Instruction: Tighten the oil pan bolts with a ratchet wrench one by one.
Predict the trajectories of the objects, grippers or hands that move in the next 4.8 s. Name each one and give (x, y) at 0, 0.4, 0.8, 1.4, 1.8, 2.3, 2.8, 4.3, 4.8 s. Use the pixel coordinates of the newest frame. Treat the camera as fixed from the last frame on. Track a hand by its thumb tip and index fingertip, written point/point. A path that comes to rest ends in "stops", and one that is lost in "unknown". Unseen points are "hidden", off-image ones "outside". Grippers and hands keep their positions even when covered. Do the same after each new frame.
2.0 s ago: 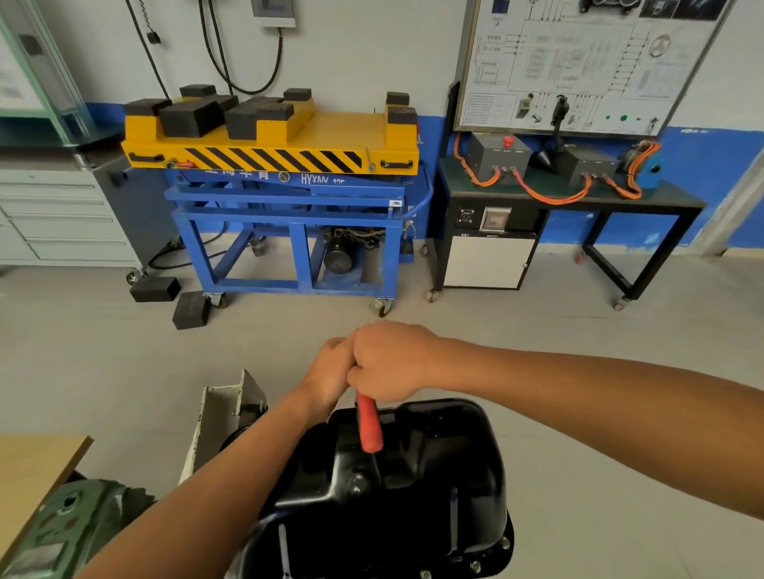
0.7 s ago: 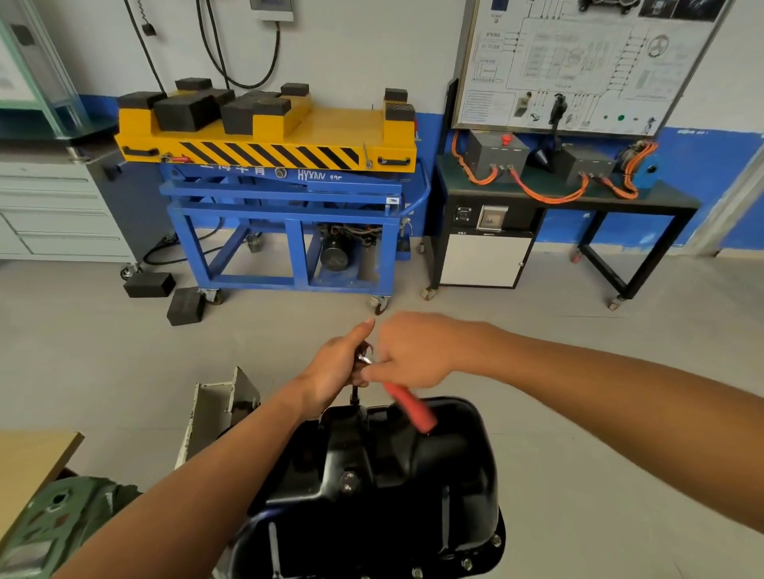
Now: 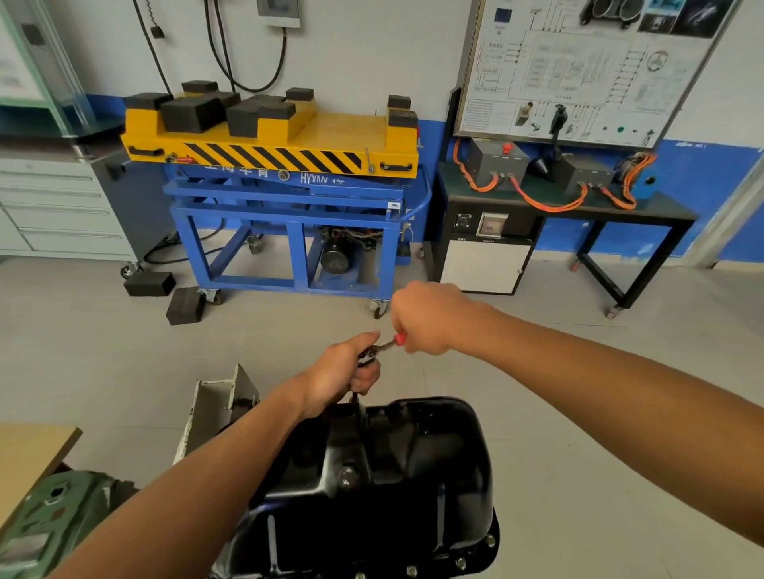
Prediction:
red-handled ratchet wrench with extension: (388, 345) (377, 337) (394, 368) (391, 371) (393, 358) (367, 349) (379, 348) (427, 331) (438, 358)
left hand: (376, 335)/(358, 366) (384, 324)/(377, 353) (365, 324)/(362, 365) (359, 321)/(362, 357) (360, 320)/(356, 360) (380, 317)/(360, 369) (373, 325)/(363, 384) (423, 335)/(408, 365) (433, 351)/(410, 380)
right hand: (400, 338)/(407, 333) (380, 346)/(405, 333) (365, 354)/(406, 354) (376, 364)/(397, 358) (405, 377)/(422, 363) (371, 349)/(362, 321) (356, 382)/(394, 336) (403, 355)/(437, 337) (400, 369)/(459, 364)

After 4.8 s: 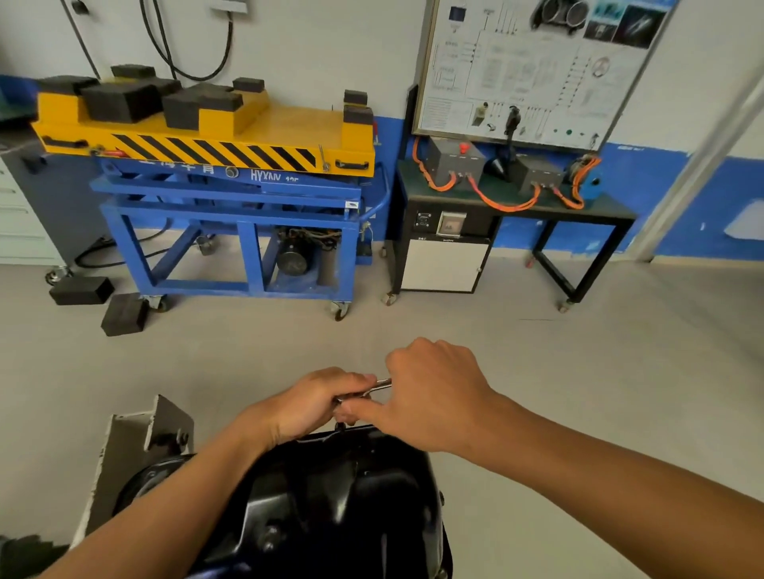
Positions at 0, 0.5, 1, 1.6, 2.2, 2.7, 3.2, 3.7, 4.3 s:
red-handled ratchet wrench with extension: (380, 386) (366, 407) (340, 369) (347, 369) (346, 372) (339, 360) (357, 381) (365, 434) (360, 438)
left hand: (376, 377)/(350, 411) (367, 394)/(358, 413) (356, 326)/(393, 344) (344, 411)/(356, 396) (355, 402)/(356, 405) (356, 408)/(356, 411) (362, 410)/(365, 409) (348, 404)/(340, 426) (340, 410)/(340, 428)
right hand: (334, 403)/(403, 392) (357, 411)/(384, 411) (365, 375)/(337, 362) (331, 375)/(366, 373) (362, 380)/(377, 385) (357, 374)/(343, 378) (354, 396)/(380, 386) (322, 382)/(337, 398) (319, 384)/(330, 397)

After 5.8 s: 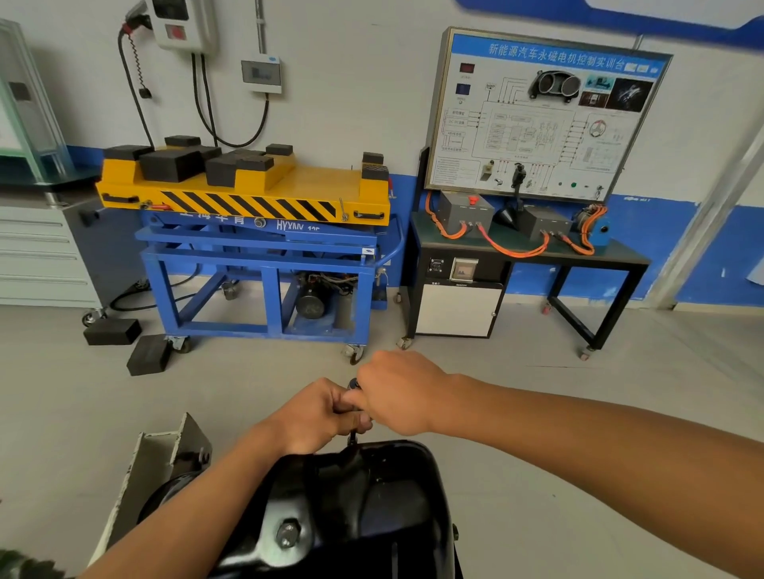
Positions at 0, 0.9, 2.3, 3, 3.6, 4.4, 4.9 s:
red-handled ratchet wrench with extension: (357, 387) (358, 387) (394, 407) (390, 394) (370, 368) (390, 397) (366, 435)
left hand: (372, 420)/(379, 427) (367, 416)/(371, 423) (366, 417)/(360, 431) (360, 416)/(348, 427) (358, 420)/(348, 434) (365, 406)/(363, 418) (352, 416)/(338, 428)
right hand: (354, 398)/(375, 405) (357, 395)/(378, 397) (342, 389)/(397, 394) (399, 403)/(421, 400) (401, 357)/(386, 366) (392, 401)/(429, 411) (340, 430)/(389, 432)

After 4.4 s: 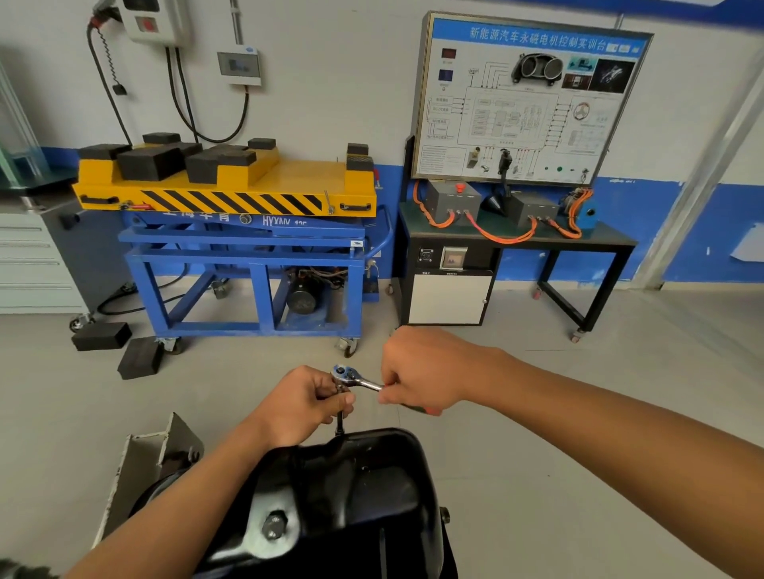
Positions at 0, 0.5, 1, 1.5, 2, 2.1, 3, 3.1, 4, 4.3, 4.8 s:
red-handled ratchet wrench with extension: (375, 387) (352, 425) (378, 385) (356, 362) (375, 377) (374, 384) (374, 384) (374, 378) (364, 366) (366, 376) (364, 400)
left hand: (351, 397)/(349, 409) (339, 408)/(325, 420) (351, 406)/(351, 421) (348, 404)/(347, 417) (354, 398)/(351, 412) (353, 398)/(351, 412) (352, 405)/(349, 415) (353, 405)/(350, 415) (348, 395)/(348, 409) (348, 395)/(348, 407) (352, 402)/(343, 415)
right hand: (376, 391)/(413, 399) (324, 421)/(374, 421) (385, 389)/(409, 386) (397, 363)/(365, 355) (381, 374)/(409, 383) (376, 382)/(413, 390) (380, 386)/(408, 390) (381, 376)/(403, 381) (382, 364)/(392, 372) (383, 375)/(402, 386) (346, 391)/(385, 406)

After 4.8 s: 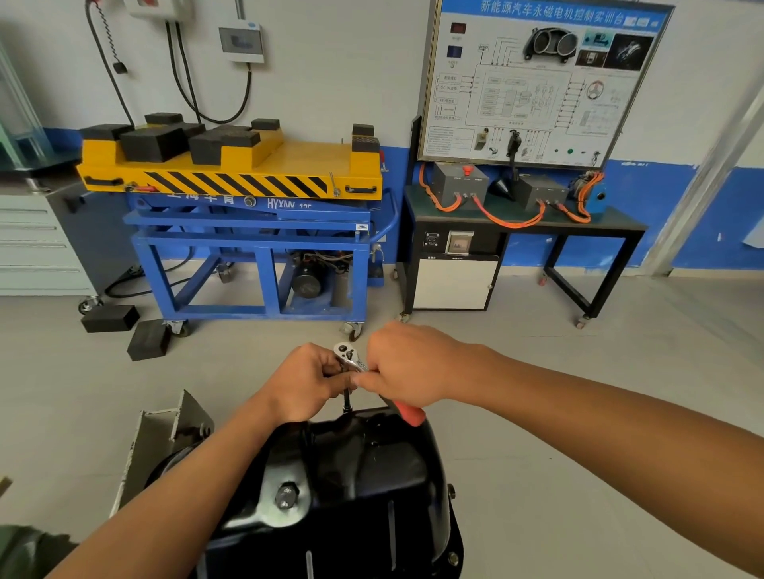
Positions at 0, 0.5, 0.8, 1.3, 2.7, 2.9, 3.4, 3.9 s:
red-handled ratchet wrench with extension: (372, 378) (383, 362) (373, 344) (373, 341) (380, 364) (381, 358) (367, 345) (372, 343)
right hand: (355, 369)/(394, 383) (393, 373)/(399, 368) (411, 337)/(385, 340) (383, 335)/(398, 346) (379, 366)/(409, 361) (391, 351)/(407, 356) (402, 339)/(383, 344) (379, 340)/(397, 350)

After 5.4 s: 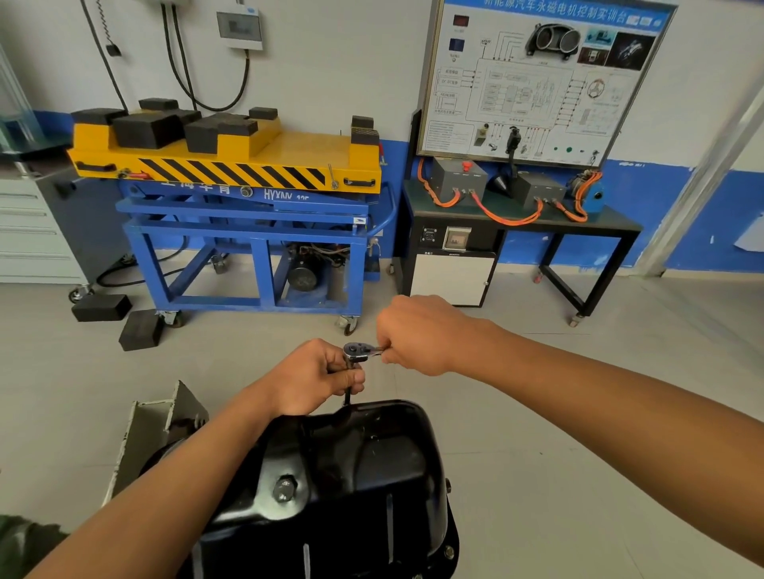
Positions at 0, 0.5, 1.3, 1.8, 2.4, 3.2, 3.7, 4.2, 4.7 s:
red-handled ratchet wrench with extension: (377, 351) (363, 339) (371, 346) (375, 384) (386, 377) (372, 343) (356, 341) (388, 368) (371, 386)
right hand: (381, 353)/(403, 353) (392, 330)/(378, 339) (372, 342)/(403, 352) (354, 366)/(395, 379) (361, 373)/(408, 370) (390, 333)/(391, 343) (382, 339)/(361, 334) (363, 359)/(410, 369) (348, 387)/(396, 388)

